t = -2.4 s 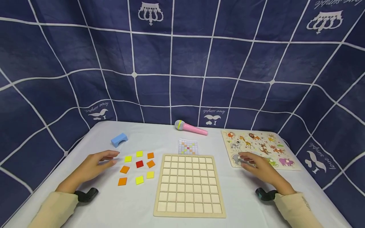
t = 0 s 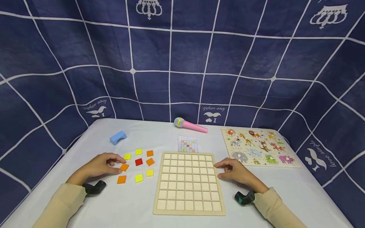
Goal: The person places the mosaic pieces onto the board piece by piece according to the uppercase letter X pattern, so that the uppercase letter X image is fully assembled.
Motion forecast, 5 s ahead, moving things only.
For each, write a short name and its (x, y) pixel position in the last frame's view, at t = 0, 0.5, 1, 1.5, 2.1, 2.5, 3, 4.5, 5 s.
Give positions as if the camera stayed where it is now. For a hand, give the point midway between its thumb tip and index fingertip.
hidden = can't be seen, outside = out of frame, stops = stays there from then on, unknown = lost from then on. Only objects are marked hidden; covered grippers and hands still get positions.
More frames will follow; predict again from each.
orange square mosaic tile: (124, 167) (124, 167) (125, 165) (131, 161) (143, 160) (152, 159) (161, 157) (174, 162) (174, 162)
left hand: (119, 170) (118, 170) (120, 168) (126, 166) (137, 163) (147, 162) (157, 160) (170, 165) (170, 166)

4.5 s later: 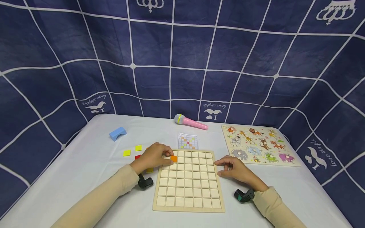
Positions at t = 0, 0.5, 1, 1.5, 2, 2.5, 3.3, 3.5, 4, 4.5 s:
yellow square mosaic tile: (138, 175) (138, 175) (138, 175) (138, 175) (138, 175) (138, 175) (139, 175) (139, 175) (141, 173) (146, 166)
left hand: (170, 162) (170, 163) (167, 160) (158, 162) (143, 167) (135, 175) (135, 178) (134, 178) (135, 177) (140, 170)

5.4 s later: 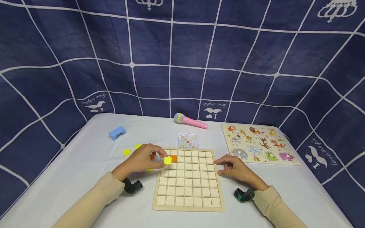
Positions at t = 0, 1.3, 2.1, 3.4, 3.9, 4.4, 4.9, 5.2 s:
yellow square mosaic tile: (168, 161) (195, 155) (204, 155) (202, 160) stops
left hand: (163, 164) (192, 159) (201, 158) (200, 163) (200, 163) (197, 159) (190, 157) (183, 161)

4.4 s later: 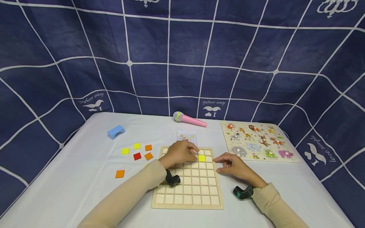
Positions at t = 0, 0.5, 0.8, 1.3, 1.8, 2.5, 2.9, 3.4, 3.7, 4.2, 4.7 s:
orange square mosaic tile: (120, 174) (120, 174) (120, 174) (120, 174) (120, 174) (120, 174) (121, 174) (124, 172) (124, 172) (133, 166) (144, 163)
left hand: (196, 158) (188, 155) (182, 160) (162, 156) (132, 155) (115, 174) (116, 176) (117, 176) (117, 175) (128, 169) (138, 167)

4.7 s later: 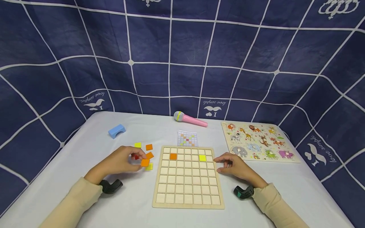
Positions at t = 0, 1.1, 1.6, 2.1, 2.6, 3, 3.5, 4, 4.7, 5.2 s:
orange square mosaic tile: (145, 163) (171, 159) (177, 161) (179, 163) stops
left hand: (139, 166) (166, 162) (171, 165) (173, 166) (175, 166) (175, 166) (172, 163) (161, 162) (145, 165) (146, 166)

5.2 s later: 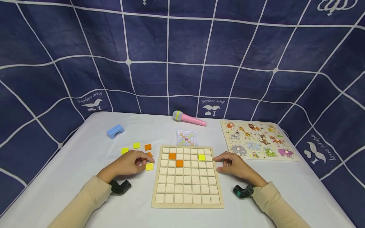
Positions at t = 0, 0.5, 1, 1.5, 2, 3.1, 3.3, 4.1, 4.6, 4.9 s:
yellow square mosaic tile: (149, 167) (151, 167) (152, 168) (157, 163) (165, 163) (192, 157) (195, 158) (195, 161) stops
left hand: (145, 167) (146, 169) (146, 171) (151, 167) (159, 167) (188, 161) (191, 161) (191, 163) stops

